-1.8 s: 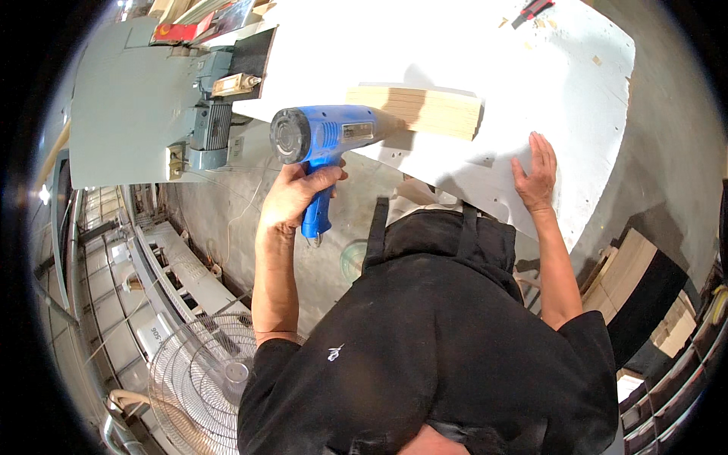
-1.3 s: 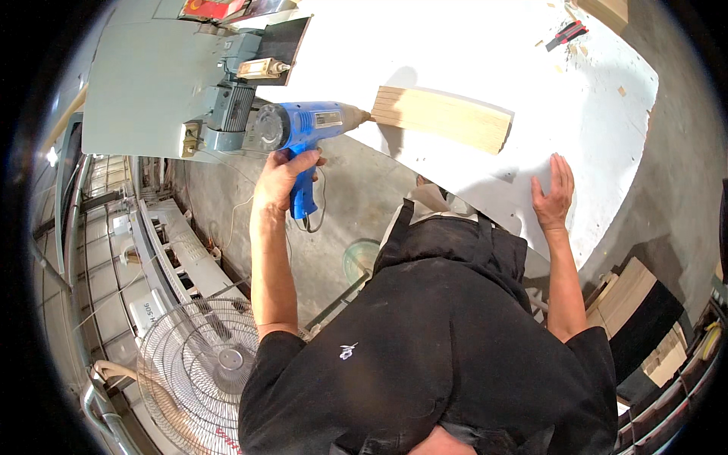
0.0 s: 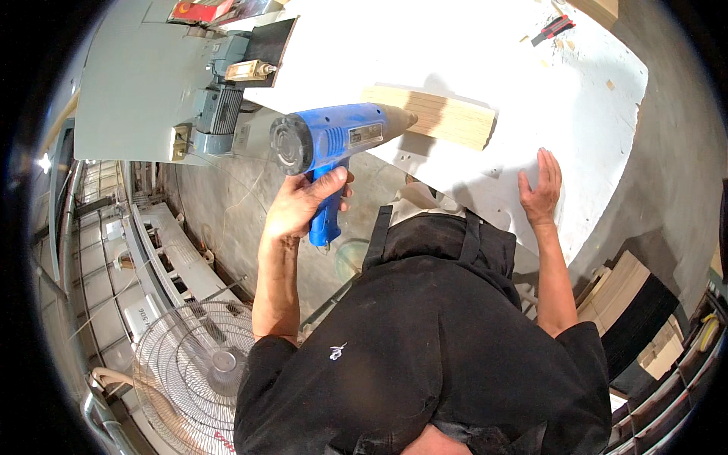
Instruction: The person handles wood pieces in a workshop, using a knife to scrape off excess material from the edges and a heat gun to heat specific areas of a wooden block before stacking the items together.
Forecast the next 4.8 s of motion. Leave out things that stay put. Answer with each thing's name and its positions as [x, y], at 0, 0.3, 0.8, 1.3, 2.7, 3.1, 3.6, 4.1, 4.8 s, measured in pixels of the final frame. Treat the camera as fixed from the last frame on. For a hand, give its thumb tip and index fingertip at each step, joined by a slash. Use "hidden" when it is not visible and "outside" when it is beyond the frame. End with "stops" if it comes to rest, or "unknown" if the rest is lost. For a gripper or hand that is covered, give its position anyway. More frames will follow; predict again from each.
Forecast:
blue heat gun: [333, 136] [322, 143] [297, 150] [270, 163] [300, 98] [311, 86] stops
left hand: [344, 174]/[342, 163] [337, 179]/[334, 159] [314, 180]/[315, 167] [286, 195]/[292, 176] [331, 104]/[298, 110] [378, 115]/[354, 106] [393, 120]/[379, 121] [377, 122]/[373, 125] [371, 126]/[365, 127]
right hand: [524, 176]/[541, 152] [525, 175]/[541, 152] [528, 175]/[542, 152] [464, 82]/[458, 75] [449, 148]/[442, 94] [455, 153]/[451, 100] [449, 151]/[446, 97] stops

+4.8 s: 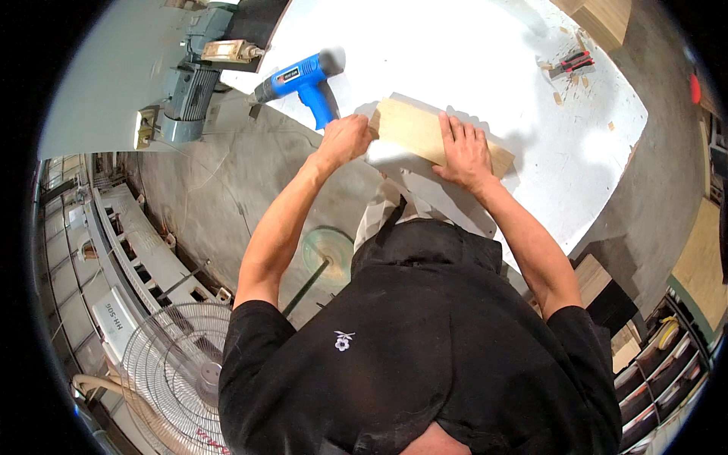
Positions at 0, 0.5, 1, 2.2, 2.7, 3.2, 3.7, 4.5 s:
light wooden board: [438, 138] [439, 142] [439, 143] [442, 146] [446, 142] [446, 145] [457, 142] [445, 134]
thin edge banding strip: hidden [412, 155] [411, 156] [470, 181] [478, 176] [517, 213] [578, 151] [509, 133]
left hand: [366, 132]/[359, 133] [369, 134]/[361, 137] [370, 142]/[364, 144] [520, 291]/[511, 284] [435, 167]/[452, 124] [444, 172]/[457, 126] [431, 142]/[400, 102] [383, 125]/[374, 128]
right hand: [438, 167]/[446, 116] [440, 174]/[448, 119] [440, 176]/[448, 121] [441, 171]/[448, 121] [452, 148]/[450, 142] [587, 229]/[570, 250] [564, 153]/[569, 141] [477, 159]/[496, 131]

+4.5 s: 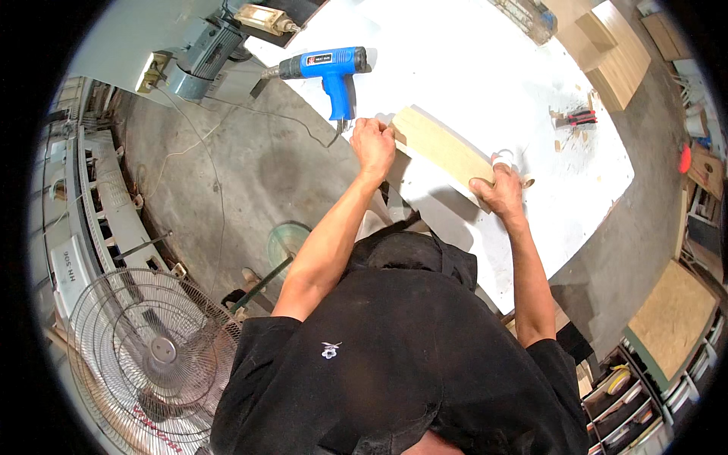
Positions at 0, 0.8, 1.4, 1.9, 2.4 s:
light wooden board: [448, 154] [447, 158] [445, 156] [478, 203] [490, 212]
thin edge banding strip: [506, 166] [509, 164] [541, 294] [498, 342] [513, 338]
left hand: [392, 131]/[382, 132] [390, 132]/[382, 132] [417, 181]/[447, 134] [447, 201]/[480, 184] [450, 228]/[471, 222]
right hand: [473, 183]/[494, 162] [493, 174]/[495, 165] [530, 299]/[533, 291] [494, 347]/[499, 342] [511, 344]/[515, 336]

